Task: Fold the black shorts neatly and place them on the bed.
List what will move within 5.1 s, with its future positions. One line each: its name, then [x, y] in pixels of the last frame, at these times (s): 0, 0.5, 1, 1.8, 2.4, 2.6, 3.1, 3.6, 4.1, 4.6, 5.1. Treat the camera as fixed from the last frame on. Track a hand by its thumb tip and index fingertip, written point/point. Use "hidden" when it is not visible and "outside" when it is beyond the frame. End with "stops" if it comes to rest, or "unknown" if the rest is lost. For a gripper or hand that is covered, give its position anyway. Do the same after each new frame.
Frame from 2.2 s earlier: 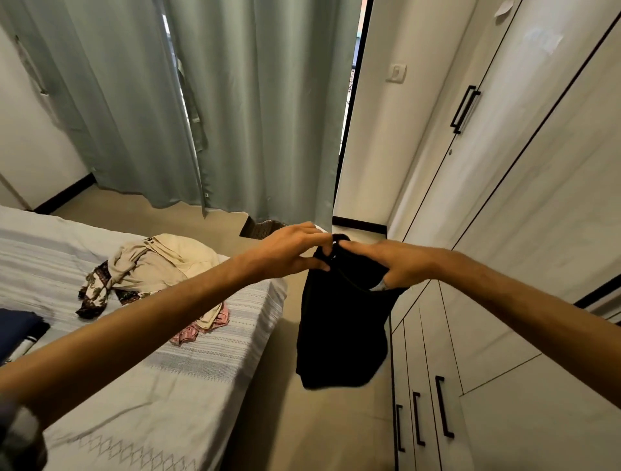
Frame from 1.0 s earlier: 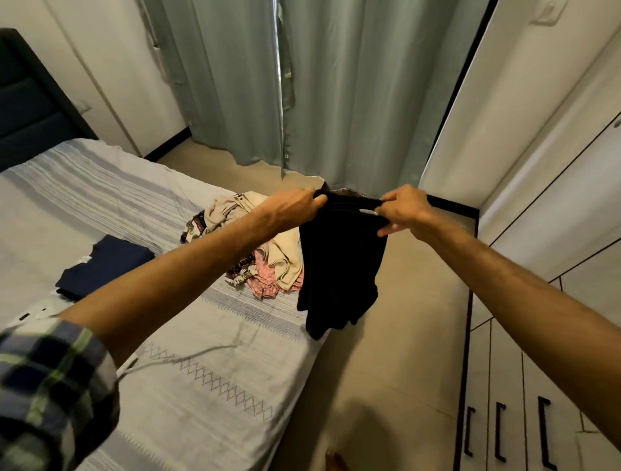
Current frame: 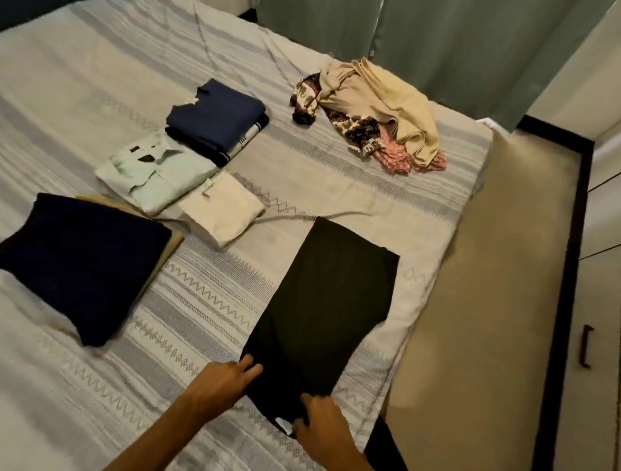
black shorts: [322, 316] [344, 270] [348, 269] [306, 303] [296, 327] [307, 305] [339, 280] [332, 284] stops
left hand: [221, 410]/[246, 385] [330, 231]/[335, 205] [315, 255]/[307, 251] [201, 341]/[242, 337] [240, 407]/[235, 397] [249, 357]/[236, 347] [302, 278]/[286, 283] [300, 302]/[289, 309] [297, 305]/[292, 311] [302, 309]/[295, 311] [306, 308]/[300, 309]
right hand: [302, 418]/[304, 417] [389, 246]/[384, 254] [379, 246]/[386, 248] [270, 422]/[256, 389] [273, 455]/[263, 421] [283, 394]/[270, 384] [372, 266]/[370, 263] [345, 256]/[345, 249] [337, 260]/[343, 251] [353, 256]/[359, 251] [342, 255]/[348, 250]

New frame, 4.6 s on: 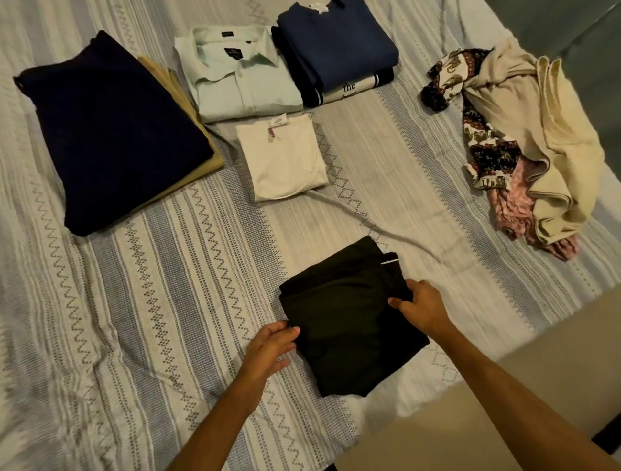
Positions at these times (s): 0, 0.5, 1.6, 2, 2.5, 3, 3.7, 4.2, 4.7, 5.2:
black shorts: [351, 319] [351, 317] [397, 276] [408, 276] [441, 292] [541, 153] [403, 294] [394, 291] [368, 301] [226, 224]
left hand: [298, 330]/[290, 321] [304, 331]/[297, 323] [342, 332]/[368, 295] [352, 310]/[368, 296] [376, 280]/[393, 267] [424, 183]/[451, 163] [351, 301]/[360, 286] [378, 255]/[372, 238] [344, 303]/[334, 289] [230, 269]/[230, 255]
right hand: [390, 299]/[401, 298] [379, 296]/[390, 291] [374, 360]/[406, 340] [377, 358]/[393, 324] [439, 309]/[442, 307] [492, 232]/[511, 200] [412, 317]/[413, 313] [416, 291]/[421, 292] [389, 304]/[397, 296] [244, 173]/[265, 161]

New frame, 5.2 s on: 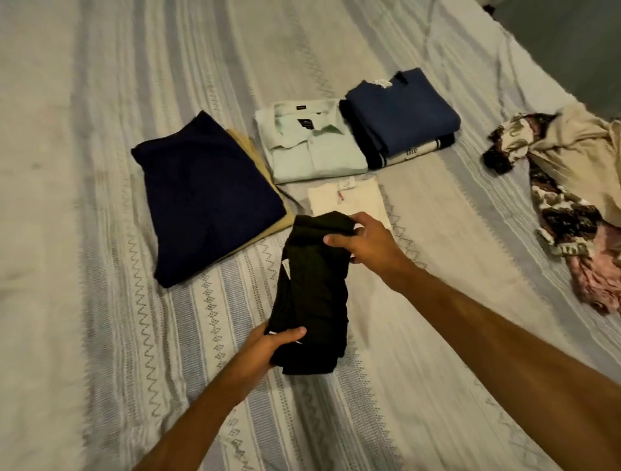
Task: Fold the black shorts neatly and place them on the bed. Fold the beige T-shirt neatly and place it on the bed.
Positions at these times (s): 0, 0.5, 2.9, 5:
black shorts: [312, 293] [288, 297] [453, 185] [453, 185]
left hand: [306, 335]/[303, 317] [278, 336]/[254, 326] unknown
right hand: [326, 241]/[342, 227] [315, 319]/[319, 303] unknown

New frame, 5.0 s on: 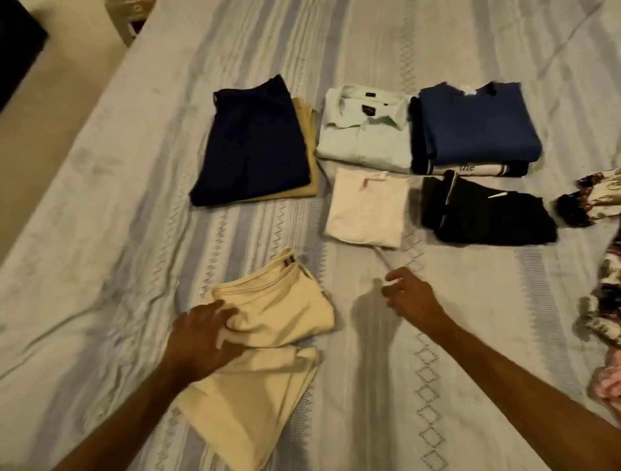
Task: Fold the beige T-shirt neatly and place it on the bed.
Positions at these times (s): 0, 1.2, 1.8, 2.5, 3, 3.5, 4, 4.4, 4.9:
beige sleeveless printed T-shirt: [262, 354] [192, 348] [202, 306] [88, 85] [172, 200] [241, 118] [181, 117] [233, 254] [258, 322]
left hand: [241, 344]/[232, 309] [95, 296]/[106, 303] [45, 249]/[53, 239] unknown
right hand: [386, 294]/[387, 285] [283, 303]/[278, 305] [354, 235]/[353, 251] unknown

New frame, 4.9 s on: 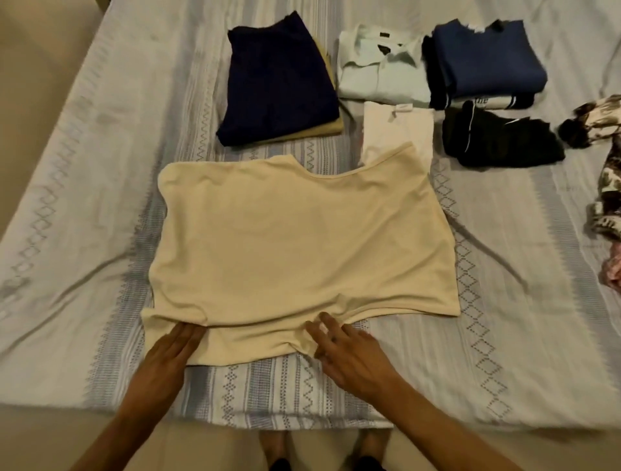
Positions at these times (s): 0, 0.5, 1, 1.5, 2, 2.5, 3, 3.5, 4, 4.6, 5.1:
beige sleeveless printed T-shirt: [301, 253] [288, 299] [277, 302] [297, 286] [304, 270] [295, 276] [304, 290] [307, 290] [294, 268] [297, 270] [295, 273]
left hand: [165, 370]/[195, 335] [141, 467]/[180, 428] [125, 386]/[126, 381] [180, 195]/[161, 188] [175, 169]/[169, 181] [180, 313]/[165, 321] [150, 390]/[142, 377] [145, 433]/[168, 410] [138, 335]/[148, 330] [166, 325]/[165, 338] [162, 339]/[148, 363]
right hand: [320, 356]/[319, 330] [331, 442]/[325, 429] [364, 341]/[365, 328] [399, 184]/[414, 187] [430, 178]/[434, 189] [426, 320]/[437, 306] [457, 353]/[487, 344] [324, 437]/[312, 418] [311, 328]/[304, 322] [328, 323]/[335, 334] [328, 349]/[331, 341]

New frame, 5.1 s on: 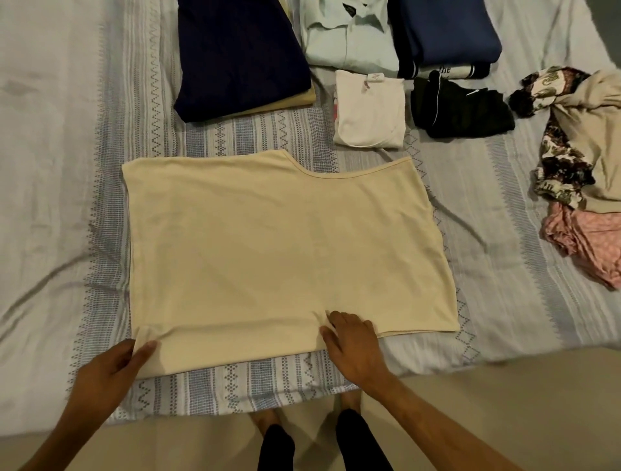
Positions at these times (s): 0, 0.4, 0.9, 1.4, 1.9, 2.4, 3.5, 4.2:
beige sleeveless printed T-shirt: [283, 257] [295, 254] [283, 264] [286, 262] [285, 271] [287, 270] [297, 273] [301, 292]
left hand: [151, 342]/[140, 369] [153, 337]/[133, 340] [169, 184]/[154, 153] [130, 224]/[143, 210] [120, 233]/[133, 219] [151, 238]/[173, 208] [169, 234]/[168, 220] [137, 276]/[171, 250]
right hand: [325, 327]/[325, 318] [318, 300]/[326, 299] [279, 164]/[283, 144] [292, 213]/[293, 208] [301, 223]/[292, 207] [301, 206]/[299, 179] [405, 182]/[407, 178] [404, 258]/[403, 225]

